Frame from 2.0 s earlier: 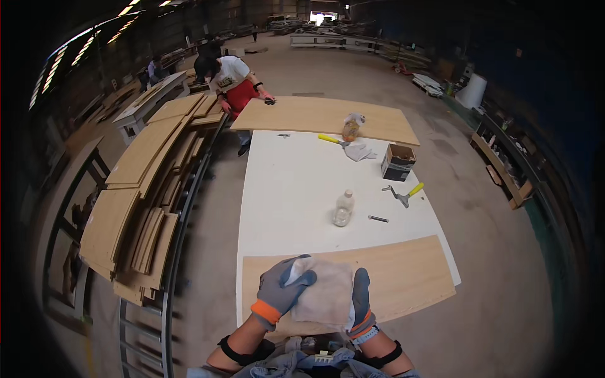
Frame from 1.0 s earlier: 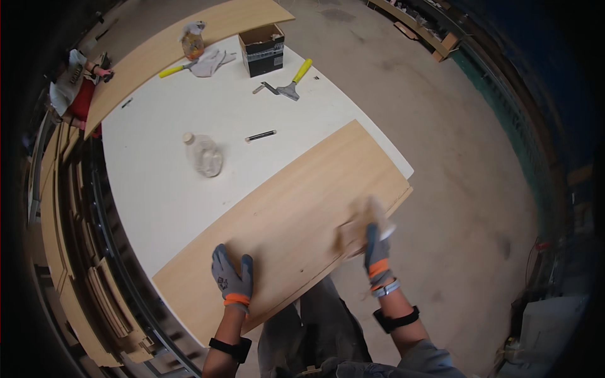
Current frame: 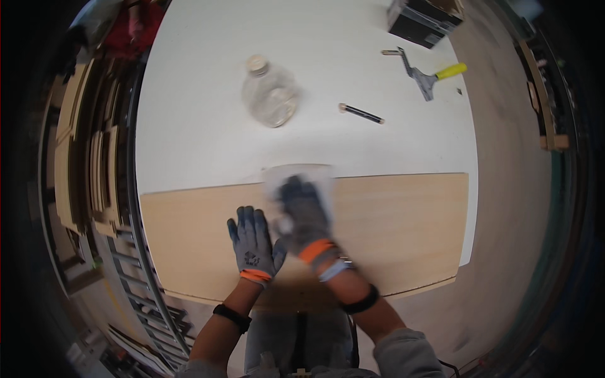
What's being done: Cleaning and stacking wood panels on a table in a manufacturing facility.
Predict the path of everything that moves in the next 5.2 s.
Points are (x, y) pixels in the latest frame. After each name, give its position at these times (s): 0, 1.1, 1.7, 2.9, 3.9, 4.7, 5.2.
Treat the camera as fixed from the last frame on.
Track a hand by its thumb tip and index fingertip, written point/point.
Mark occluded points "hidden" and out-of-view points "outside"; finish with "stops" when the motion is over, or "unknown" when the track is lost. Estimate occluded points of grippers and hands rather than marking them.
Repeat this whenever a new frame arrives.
white wiping cloth: (301, 192) (160, 202) (326, 272) (217, 283) (361, 282) (378, 287) (453, 263)
left hand: (286, 240)/(260, 209) (196, 293)/(206, 289) (178, 270)/(193, 274) (181, 260)/(193, 266) (162, 260)/(144, 251) (310, 262)/(306, 237) (309, 262)/(305, 236)
right hand: (287, 215)/(296, 185) (161, 224)/(157, 200) (332, 292)/(326, 267) (210, 301)/(208, 280) (334, 297)/(357, 280) (352, 298)/(369, 284) (432, 260)/(455, 252)

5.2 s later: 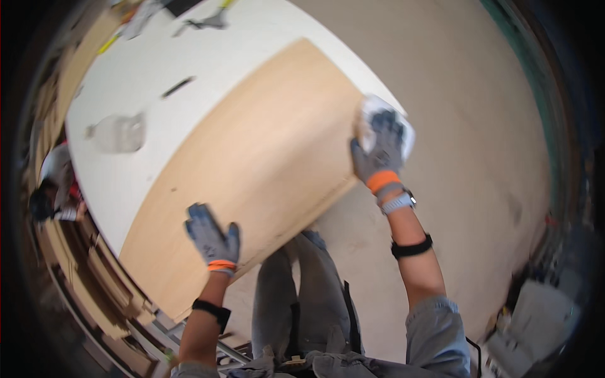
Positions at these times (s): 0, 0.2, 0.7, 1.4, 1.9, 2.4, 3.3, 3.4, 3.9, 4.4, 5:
white wiping cloth: (386, 128) (304, 162) (288, 98) (213, 152) (308, 61) (365, 101) (339, 237) (373, 210) (295, 229) (441, 154) (391, 127)
left hand: (230, 226)/(202, 206) (239, 225)/(210, 205) (250, 222)/(221, 205) (252, 227)/(229, 211) (245, 233)/(215, 216) (241, 232)/(212, 213) (226, 297)/(226, 293) (230, 303)/(221, 295) (249, 280)/(213, 263) (250, 287)/(213, 268) (251, 278)/(216, 268)
right hand: (354, 141)/(377, 116) (278, 194)/(284, 160) (262, 128)/(272, 97) (205, 182)/(201, 152) (288, 94)/(294, 64) (348, 133)/(351, 103) (362, 225)/(335, 214) (387, 206)/(366, 193) (289, 239)/(302, 222) (417, 153)/(414, 152) (384, 128)/(382, 118)

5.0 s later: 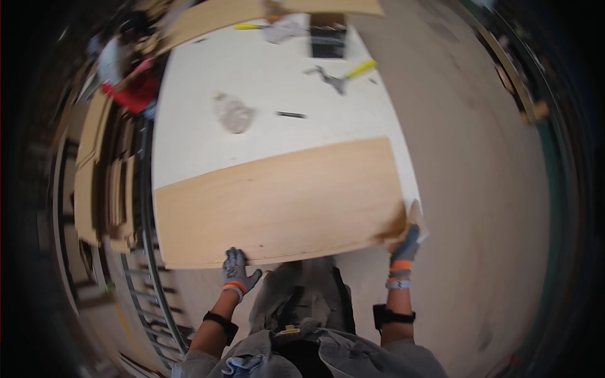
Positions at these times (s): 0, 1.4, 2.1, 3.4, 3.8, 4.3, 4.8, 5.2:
white wiping cloth: (412, 225) (149, 233) (142, 244) (119, 204) (122, 202) (131, 185) (150, 169) (153, 170)
wide wood panel with white label: (87, 203) (87, 203) (87, 203) (91, 207) (90, 205) (94, 202) (102, 199) (107, 206)
left hand: (259, 273)/(236, 251) (177, 309)/(185, 312) (155, 302)/(159, 304) (122, 227)/(130, 228) (105, 235)/(109, 236) (95, 230)/(96, 237) (102, 233)/(108, 241) (109, 241)/(118, 244)
right hand: (407, 224)/(410, 217) (144, 214)/(145, 220) (137, 228)/(140, 234) (115, 192)/(118, 198) (117, 188)/(121, 195) (127, 173)/(131, 178) (144, 160)/(149, 161) (146, 159)/(152, 161)

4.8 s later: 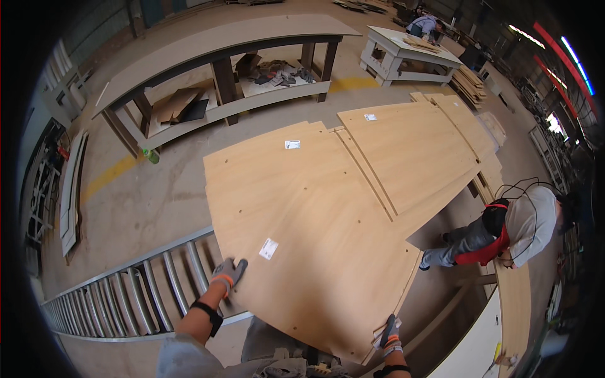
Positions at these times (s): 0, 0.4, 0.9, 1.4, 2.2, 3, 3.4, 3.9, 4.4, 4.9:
white wiping cloth: (384, 333) (382, 332) (379, 347) outside outside outside outside outside outside outside
wide wood panel with white label: (323, 276) (310, 280) (315, 279) (357, 336) outside outside outside outside outside outside
left hand: (246, 261)/(234, 264) (232, 254)/(234, 265) (228, 250)/(227, 263) (242, 247)/(259, 250) outside outside outside outside outside outside
right hand: (391, 315)/(387, 314) (391, 315)/(388, 317) (385, 334)/(381, 337) outside outside outside outside outside outside outside

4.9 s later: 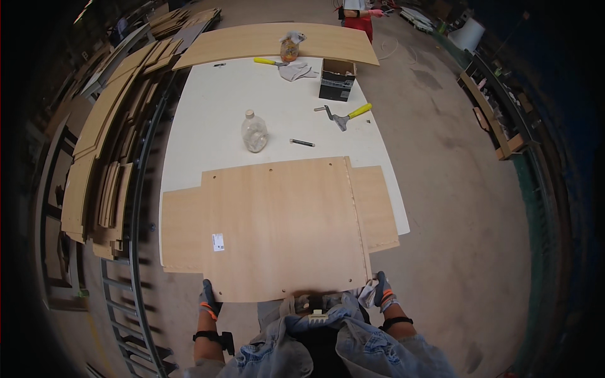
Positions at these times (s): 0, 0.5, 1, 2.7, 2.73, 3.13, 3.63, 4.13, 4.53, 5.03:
white wiping cloth: (369, 292) (375, 217) (292, 232) (314, 216) (312, 217) (296, 242) (293, 246) stops
clear plastic bottle with white cap: (254, 132) (254, 132) (254, 132) (180, 245) (180, 246) (169, 260) (170, 268) (185, 267) (206, 266) (230, 272)
left hand: (204, 279)/(215, 277) (208, 268)/(198, 271) (250, 155)/(227, 141) (191, 256)/(163, 226) (191, 257)/(163, 227) (187, 273)/(155, 235) (191, 281)/(159, 242) (204, 285)/(171, 242) (220, 289)/(189, 237) (232, 298)/(214, 241)
right hand: (381, 271)/(372, 275) (375, 215)/(382, 207) (273, 250)/(282, 224) (330, 210)/(315, 193) (334, 212)/(316, 194) (353, 237)/(310, 211) (346, 244)/(307, 220) (336, 254)/(302, 222) (336, 246)/(301, 225) (325, 245)/(294, 225)

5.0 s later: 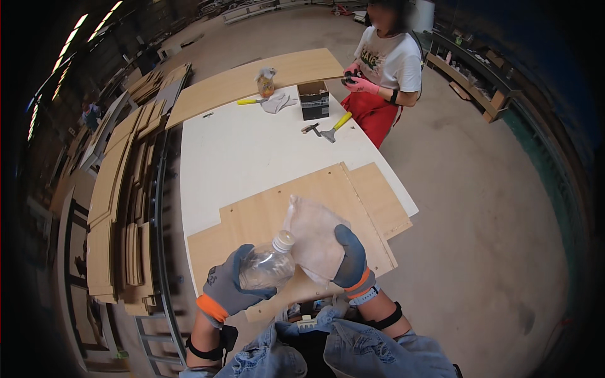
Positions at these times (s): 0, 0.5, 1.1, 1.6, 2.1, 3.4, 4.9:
white wiping cloth: (315, 238) (322, 232) (316, 233) (307, 243) (314, 238) (301, 250) (306, 254)
clear plastic bottle with white cap: (267, 266) (270, 262) (272, 270) (262, 274) (258, 277) (257, 239) (204, 123)
left hand: (273, 294)/(248, 248) (269, 292)/(249, 246) (274, 291)/(254, 256) (266, 292)/(243, 262) (258, 294)/(238, 265) (260, 250)/(242, 226) (92, 296)/(103, 262)
right hand: (342, 228)/(312, 220) (352, 227)/(319, 215) (316, 245)/(310, 221) (297, 253)/(290, 229) (298, 250)/(296, 233) (330, 236)/(306, 235) (330, 243)/(309, 241)

